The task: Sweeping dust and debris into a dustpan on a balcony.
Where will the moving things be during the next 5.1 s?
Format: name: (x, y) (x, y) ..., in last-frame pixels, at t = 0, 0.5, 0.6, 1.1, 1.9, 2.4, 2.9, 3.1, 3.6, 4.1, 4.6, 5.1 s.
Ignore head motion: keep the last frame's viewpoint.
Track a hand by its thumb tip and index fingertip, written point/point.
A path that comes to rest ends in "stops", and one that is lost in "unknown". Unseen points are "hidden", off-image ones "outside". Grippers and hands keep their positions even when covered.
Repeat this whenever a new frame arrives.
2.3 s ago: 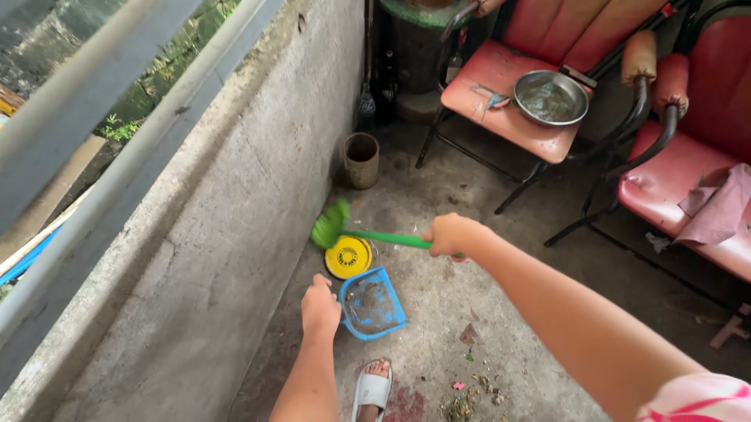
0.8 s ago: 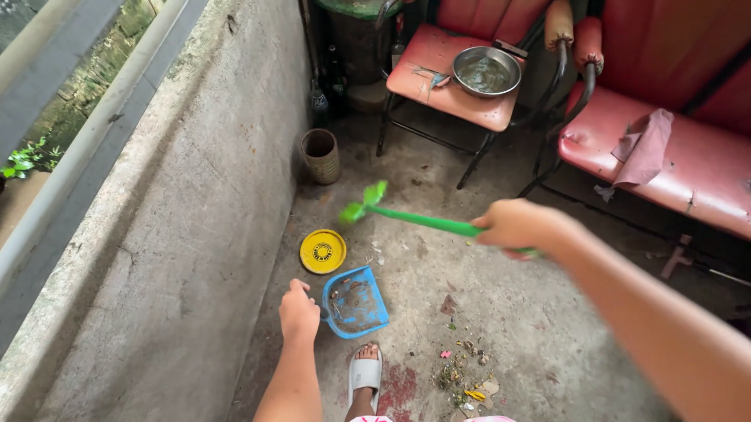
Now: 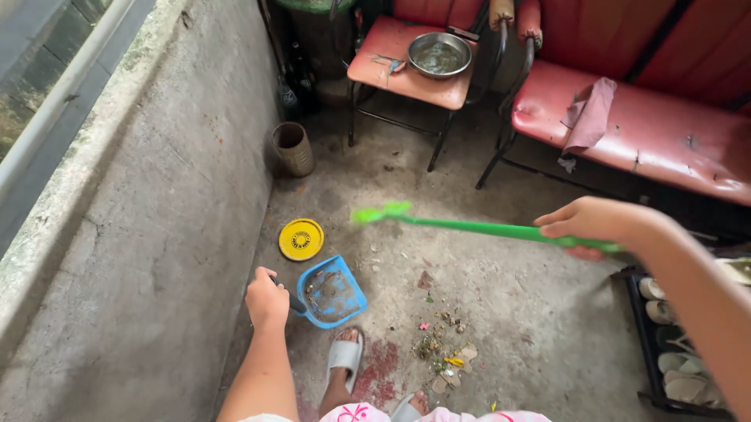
green broom: (458, 226) (402, 292) (389, 312) (393, 299) (429, 307) (418, 287) (386, 371) (454, 359) (440, 335) outside (472, 377) outside
blue dustpan with black handle: (331, 292) (311, 295) (311, 298) (310, 299) (310, 297) (312, 295) (317, 299) (316, 296) (351, 317) (363, 331) (373, 325) (369, 337)
left hand: (279, 287)/(271, 276) (277, 292)/(269, 282) (273, 293)/(265, 284) (279, 294)/(274, 288) (283, 300)/(280, 290) (282, 297)/(280, 287) (289, 302)/(287, 292) (292, 303)/(291, 292) (323, 312)/(324, 301) (343, 317)/(341, 307) (344, 324)/(347, 313) (346, 324)/(347, 314)
right hand: (543, 236)/(536, 227) (439, 360)/(435, 333) (440, 386)/(437, 351) (429, 368)/(436, 338) (494, 370)/(494, 346) (421, 340)/(422, 334) outside/(470, 413) outside (442, 394)/(447, 379) outside outside outside

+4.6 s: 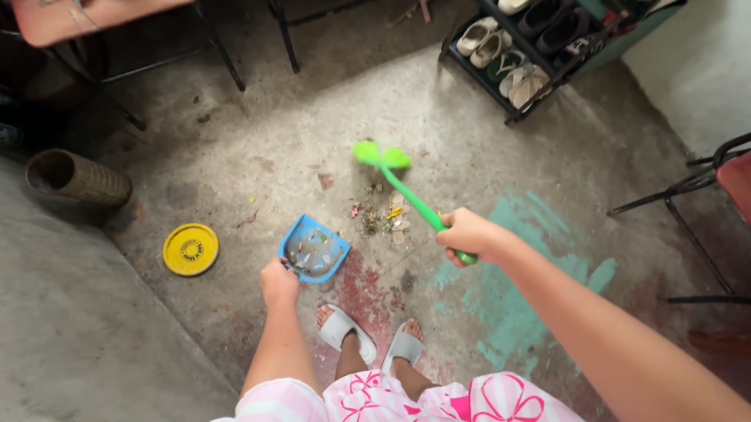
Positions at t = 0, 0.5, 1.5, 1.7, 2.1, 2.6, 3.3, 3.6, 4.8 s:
green broom: (407, 195) (400, 266) (435, 264) (417, 289) (496, 250) (477, 278) (469, 255) (416, 299) (350, 327)
blue dustpan with black handle: (313, 249) (319, 259) (335, 257) (340, 259) (343, 257) (351, 258) (350, 260) (343, 265) (287, 301)
left hand: (291, 271)/(285, 262) (292, 269)/(284, 262) (303, 271)/(299, 263) (311, 266)/(305, 259) (313, 266)/(309, 255) (318, 272)/(315, 261) (315, 270)/(312, 260) (319, 272)/(313, 261) (250, 306)/(248, 304)
right hand: (441, 243)/(434, 238) (496, 294)/(471, 277) (501, 318)/(486, 291) (530, 332)/(503, 306) (577, 325)/(564, 292) (512, 337)/(506, 310) (535, 330)/(517, 295) (472, 359)/(453, 334) (445, 354)/(416, 328)

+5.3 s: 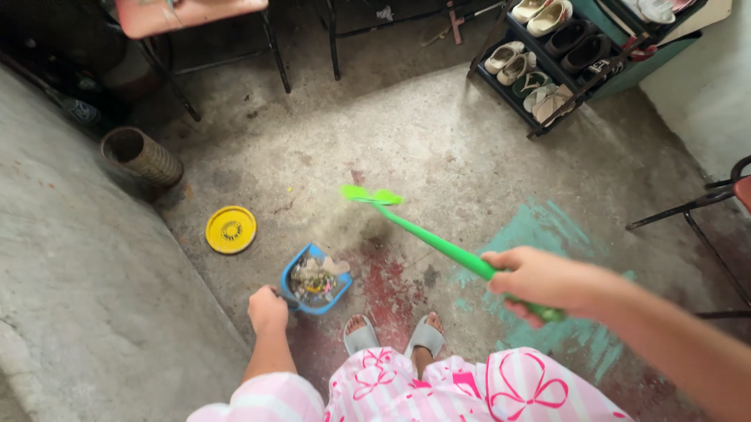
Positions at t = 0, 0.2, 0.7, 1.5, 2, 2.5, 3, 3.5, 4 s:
green broom: (434, 240) (438, 251) (379, 288) (347, 293) (340, 214) (297, 282) (314, 259) (325, 285) (292, 305)
blue dustpan with black handle: (316, 280) (314, 289) (305, 294) (282, 303) (271, 317) (260, 323) (261, 321) (251, 341) (248, 354)
left hand: (278, 298)/(273, 290) (274, 309)/(270, 300) (264, 314)/(259, 305) (247, 331)/(241, 322) (234, 350)/(224, 344) (226, 360)/(216, 354) (222, 366)/(216, 357) (214, 380)/(211, 371) (210, 395)/(207, 384)
right hand: (488, 288)/(474, 269) (468, 295)/(465, 290) (474, 292)/(453, 284) (404, 312)/(391, 308) (422, 211)/(403, 196) (348, 310)/(349, 301) (403, 222)/(385, 219) (359, 314)/(358, 307) (386, 250)/(370, 251)

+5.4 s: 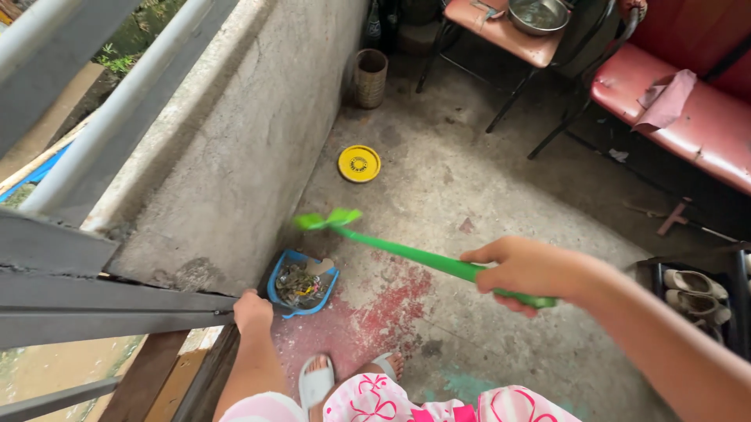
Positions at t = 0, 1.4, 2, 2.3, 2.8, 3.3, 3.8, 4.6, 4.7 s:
green broom: (405, 251) (344, 272) (372, 337) (334, 305) (321, 396) (332, 337) (339, 379) (392, 372) (377, 384)
blue dustpan with black handle: (302, 284) (280, 341) (267, 347) (269, 346) (272, 353) (264, 349) (267, 349) (290, 376) (290, 379)
left hand: (264, 300)/(252, 290) (239, 349)/(232, 345) (228, 367)/(228, 365) (229, 368)/(229, 364) (234, 367)/(229, 364) (230, 370)/(222, 365) (235, 368)/(224, 364) (243, 386)/(237, 372) (243, 388)/(237, 374)
right hand: (478, 288)/(458, 263) (398, 331)/(390, 306) (481, 358)/(454, 330) (417, 382)/(399, 352) outside/(406, 388) (448, 393)/(408, 339) outside/(433, 384) outside outside

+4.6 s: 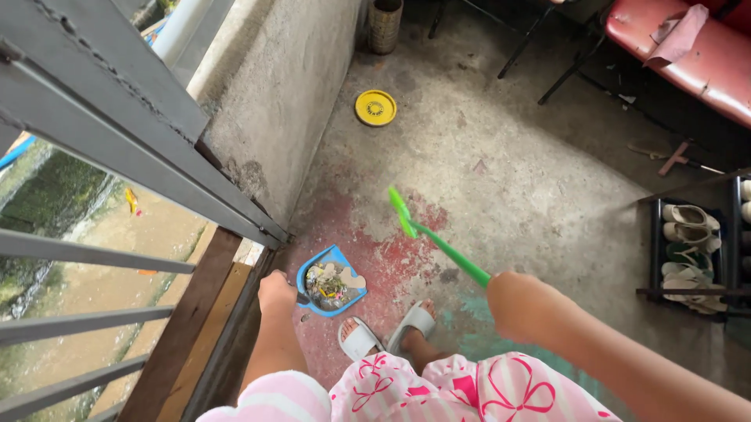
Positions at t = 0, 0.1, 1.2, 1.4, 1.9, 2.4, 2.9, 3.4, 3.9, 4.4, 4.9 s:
green broom: (440, 243) (429, 248) (424, 254) (429, 256) (555, 167) (517, 126) (560, 41) (465, 12) (465, 11) (459, 18) outside
blue dustpan with black handle: (331, 281) (331, 284) (340, 282) (343, 281) (358, 232) (389, 151) (418, 117) (409, 103) (409, 112) (416, 115) (416, 111)
left hand: (291, 288)/(285, 277) (291, 289)/(285, 278) (301, 281)/(296, 273) (302, 274)/(297, 265) (308, 225)/(304, 215) (327, 148)/(319, 142) (358, 95)/(354, 90) (365, 95)/(362, 90) (369, 117)/(364, 112) (375, 132)/(368, 129) (379, 126)/(371, 123)
right hand: (516, 319)/(509, 309) (516, 325)/(507, 313) (530, 305)/(501, 281) (567, 292)/(519, 260) (650, 236)/(634, 207) (538, 158)/(534, 159) (634, 78)/(621, 72) (538, 52)/(516, 32) outside/(527, 2) (519, 18)/(495, 21) outside

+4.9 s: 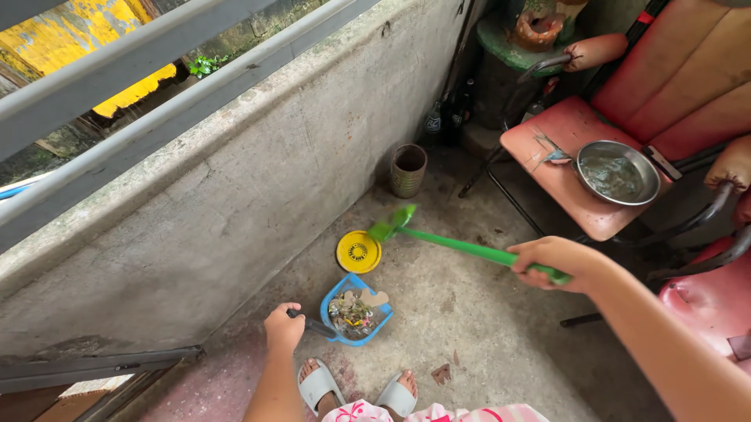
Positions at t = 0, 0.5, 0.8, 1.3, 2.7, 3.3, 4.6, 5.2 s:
green broom: (455, 244) (427, 251) (475, 251) (431, 249) (443, 276) (440, 250) (448, 279) (434, 327)
blue dustpan with black handle: (356, 311) (360, 308) (361, 312) (374, 311) (368, 313) (371, 306) (363, 313) (368, 323)
left hand: (301, 315)/(297, 306) (309, 316)/(304, 306) (311, 317)/(309, 305) (324, 315)/(321, 305) (330, 318)/(326, 310) (337, 313)/(334, 307) (332, 321)/(329, 316) (344, 320)/(338, 302)
right hand: (519, 269)/(505, 253) (475, 274)/(474, 271) (544, 265)/(524, 255) (472, 289)/(465, 280) (562, 331)/(518, 299) (503, 318)/(487, 286) (572, 357)/(529, 308) (552, 361)/(504, 328)

